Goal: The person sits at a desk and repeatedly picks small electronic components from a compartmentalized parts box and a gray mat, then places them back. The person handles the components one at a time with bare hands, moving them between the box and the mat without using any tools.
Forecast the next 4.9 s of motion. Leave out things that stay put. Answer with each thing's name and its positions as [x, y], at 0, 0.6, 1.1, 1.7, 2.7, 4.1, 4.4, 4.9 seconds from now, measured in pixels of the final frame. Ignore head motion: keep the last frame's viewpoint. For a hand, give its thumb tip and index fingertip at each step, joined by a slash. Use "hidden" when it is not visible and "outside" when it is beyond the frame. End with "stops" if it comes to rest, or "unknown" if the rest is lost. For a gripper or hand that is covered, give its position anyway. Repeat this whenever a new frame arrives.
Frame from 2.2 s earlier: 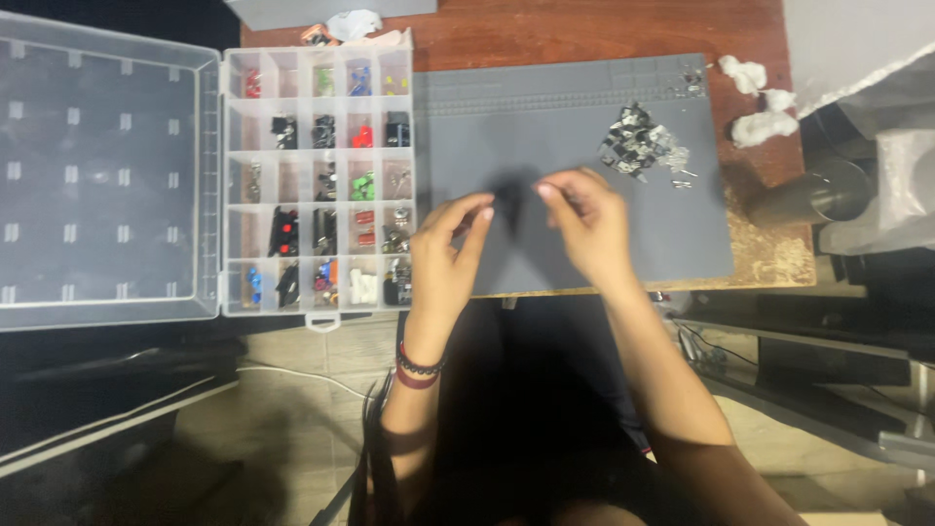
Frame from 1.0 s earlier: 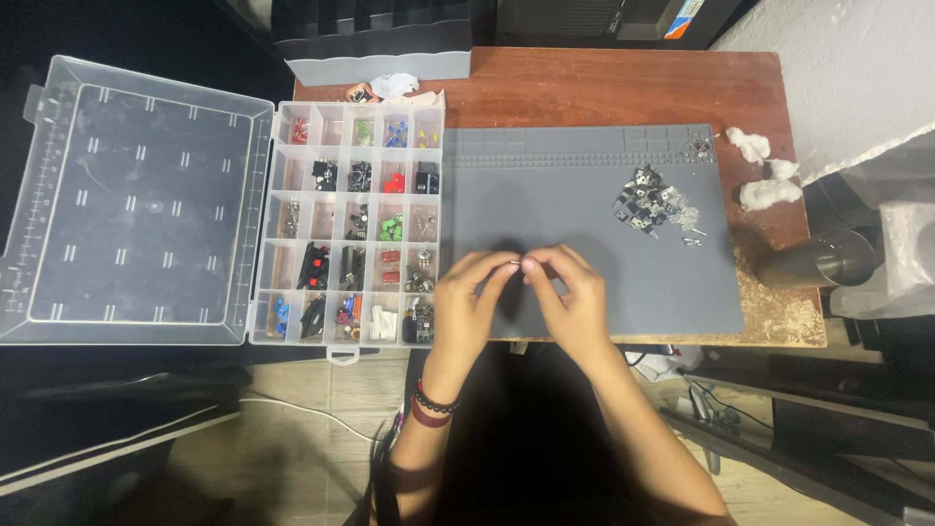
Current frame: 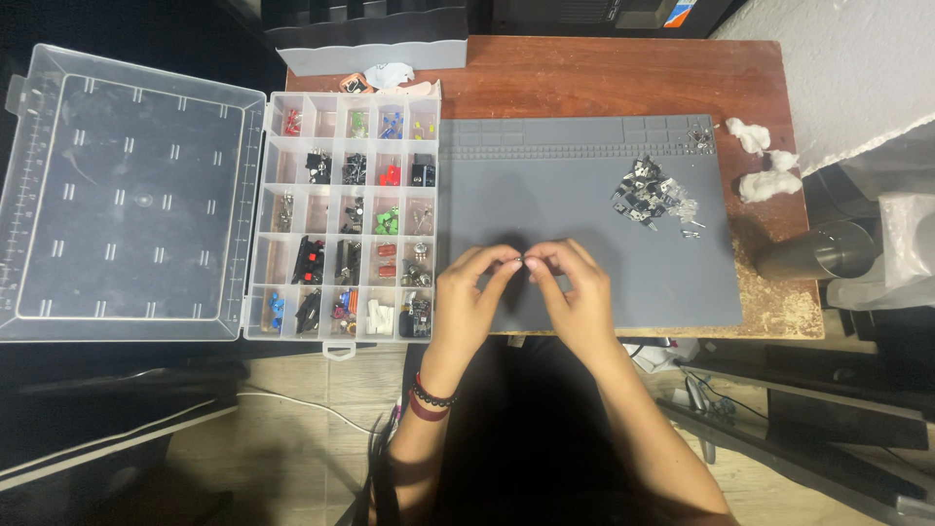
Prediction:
small silver metal pin component: [523, 260] [506, 261] [407, 222] hidden hidden hidden hidden hidden
small silver and black component: [688, 234] [688, 234] [688, 234] [688, 234] hidden [682, 244] [697, 255] [523, 251]
left hand: [519, 264]/[518, 255] [500, 262]/[506, 265] [504, 277]/[506, 277] [508, 300]/[498, 315] [503, 283]/[505, 293] [509, 277]/[510, 285] [502, 270]/[506, 276] [517, 254]/[521, 246]
right hand: [530, 259]/[527, 255] [512, 259]/[506, 255] [407, 217]/[416, 217] [290, 204]/[259, 186] [695, 243]/[690, 231] [684, 245]/[695, 247] [699, 243]/[699, 239] [522, 254]/[529, 247]

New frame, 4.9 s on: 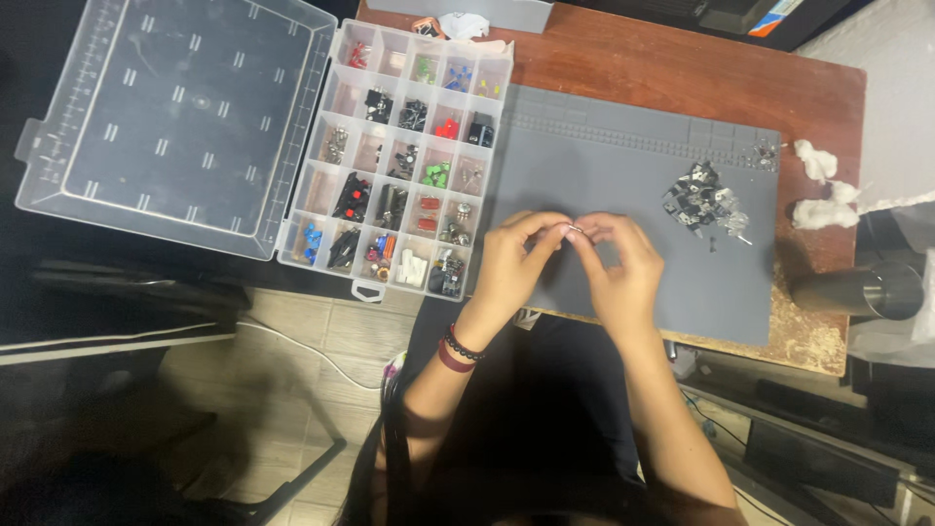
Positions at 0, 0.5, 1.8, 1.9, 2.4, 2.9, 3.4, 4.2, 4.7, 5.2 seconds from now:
small silver and black component: [574, 226] [572, 224] [574, 229] [575, 229] [587, 228] [585, 231] [542, 232] [306, 146] hidden hidden
left hand: [565, 229]/[570, 222] [570, 230]/[571, 223] [568, 227]/[567, 222] [568, 229]/[567, 224] [577, 231]/[580, 233] [578, 237]/[584, 226] [550, 232]/[550, 233] [527, 270]/[519, 274] [540, 260]/[551, 254] [559, 238]/[566, 237]
right hand: [569, 230]/[579, 224] [580, 219]/[568, 240] [578, 225]/[569, 230] [577, 226]/[569, 227] [588, 228]/[583, 223] [586, 227]/[580, 241] [562, 231]/[554, 223] [336, 144]/[331, 145] [460, 138]/[456, 128] [710, 261]/[728, 258]

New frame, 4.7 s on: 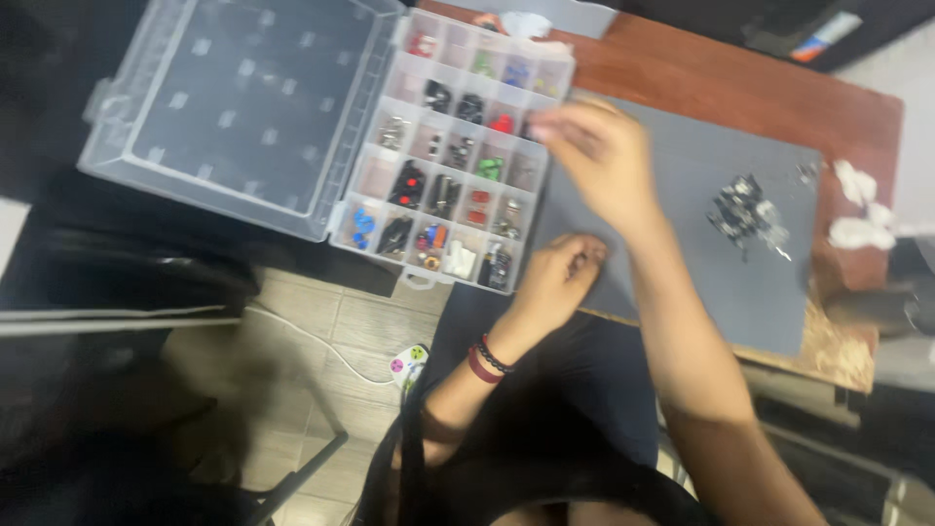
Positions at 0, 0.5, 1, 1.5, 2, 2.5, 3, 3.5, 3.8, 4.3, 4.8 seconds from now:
small dark metal pin component: [744, 254] [744, 254] [745, 253] [631, 249] [628, 244] [630, 241] [634, 242] [635, 241] [632, 243] [614, 238] [556, 172]
left hand: [593, 259]/[604, 254] [619, 238]/[625, 237] [619, 237]/[626, 235] [628, 250]/[626, 248] [619, 249]/[621, 242] [622, 246]/[629, 238] [629, 250]/[632, 241] [629, 252]/[634, 238] [629, 251]/[632, 242] [608, 249]/[613, 239] [597, 262]/[599, 255]
right hand: [537, 132]/[532, 121] [752, 271]/[770, 270] [744, 250]/[742, 251] [638, 252]/[640, 248] [630, 250]/[638, 235] [630, 247]/[636, 240] [635, 241]/[627, 252] [633, 246]/[640, 232] [633, 244]/[629, 247] [616, 237]/[613, 234] [559, 177]/[565, 158]

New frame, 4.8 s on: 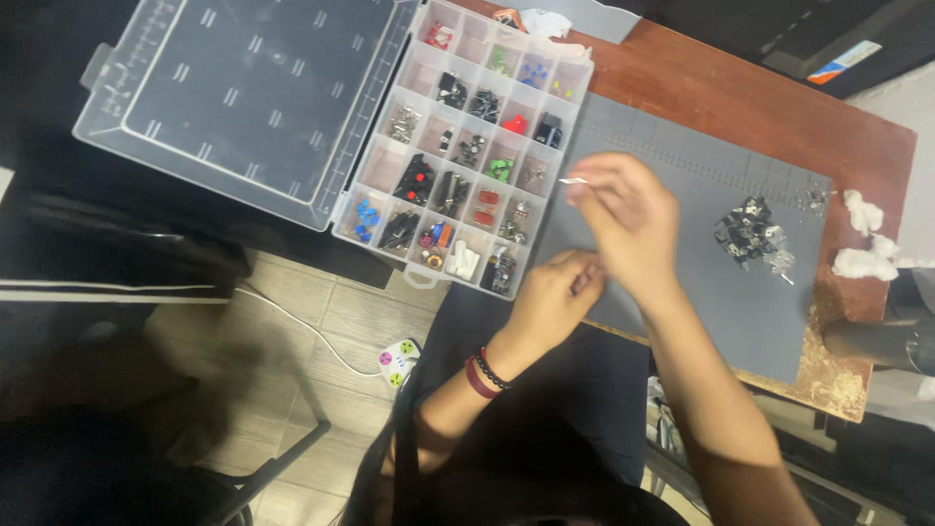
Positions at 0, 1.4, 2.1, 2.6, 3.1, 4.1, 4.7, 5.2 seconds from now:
thin shiny silver pin component: [786, 279] hidden [790, 271] [661, 271] [639, 261] [651, 257] [656, 268] [635, 257]
left hand: [603, 275]/[605, 268] [633, 273]/[638, 273] [642, 285]/[647, 280] [656, 281]/[658, 265] [634, 254]/[635, 259] [648, 259]/[648, 254] [653, 270]/[665, 261] [634, 251]/[633, 267]
right hand: [573, 186]/[581, 167] [788, 288]/[812, 274] [805, 274]/[803, 280] [674, 266]/[665, 267] [639, 265]/[644, 259] [660, 265]/[660, 256] [659, 263]/[652, 270] [640, 258]/[641, 251]

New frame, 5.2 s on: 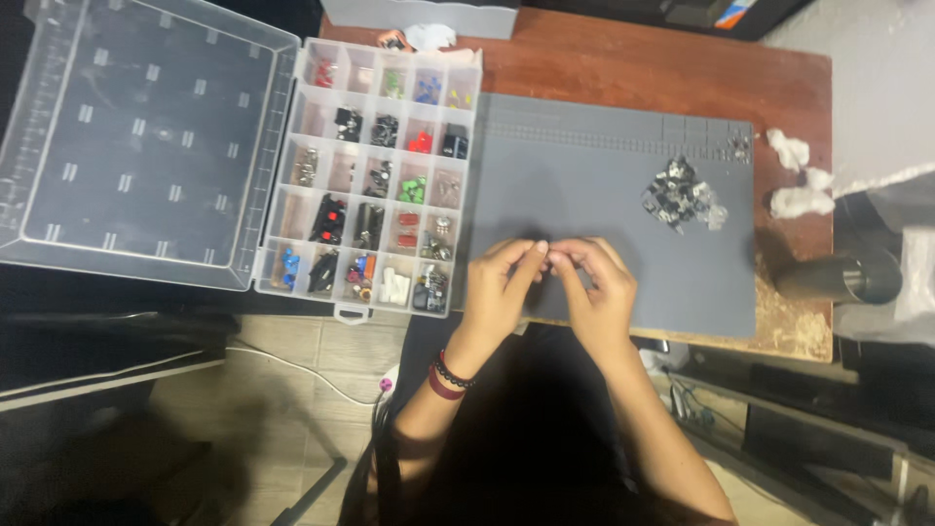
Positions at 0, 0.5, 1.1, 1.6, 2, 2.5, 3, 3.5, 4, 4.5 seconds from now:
thin shiny silver pin component: [548, 251] [385, 187] [290, 159] hidden hidden hidden hidden hidden hidden hidden
small square gray metal component: hidden hidden hidden hidden hidden hidden [698, 222] [700, 220] [567, 247] [556, 246]
left hand: [543, 246]/[549, 261] [535, 276]/[525, 290] [516, 275]/[510, 285] [525, 257]/[506, 290] [539, 256]/[518, 288] [539, 254]/[519, 287] [538, 255]/[514, 289] [541, 256]/[526, 286] [559, 252]/[566, 240] [556, 255]/[560, 235]
right hand: [554, 251]/[553, 243] [387, 192]/[385, 187] [303, 169]/[291, 149] [692, 217]/[702, 205] [717, 240]/[716, 212] [708, 228]/[708, 220] [697, 229]/[707, 225] [709, 232]/[699, 220] [573, 252]/[582, 232] [553, 248]/[558, 236]

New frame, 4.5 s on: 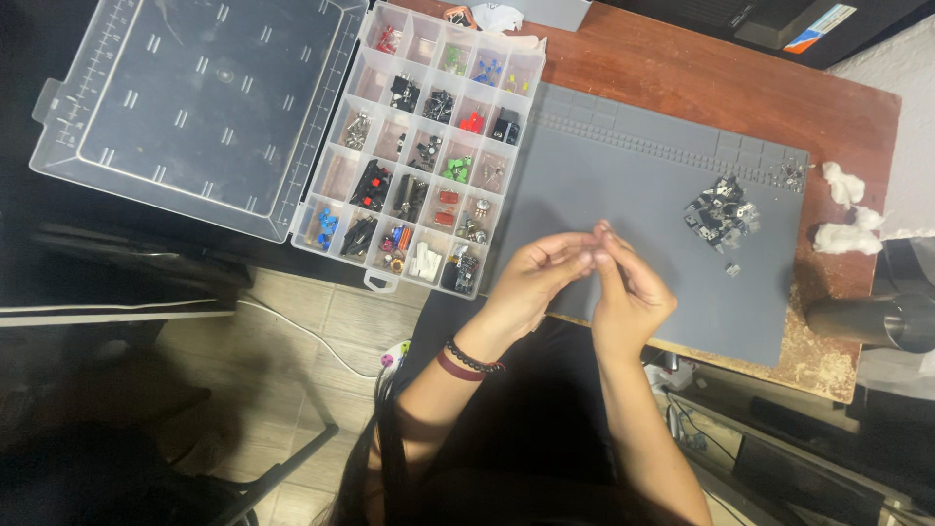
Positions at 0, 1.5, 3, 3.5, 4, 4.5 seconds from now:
small square silver metal component: [732, 269] [732, 269] [704, 240] [703, 240] [700, 240] [733, 257]
left hand: [596, 254]/[601, 235] [382, 184]/[379, 181] [584, 247]/[587, 230] [613, 253]/[616, 239] stops
right hand: [593, 248]/[601, 236] [562, 231]/[557, 236] [693, 246]/[708, 237] [697, 245]/[703, 240] [700, 249]/[701, 240] [722, 256]/[741, 251]

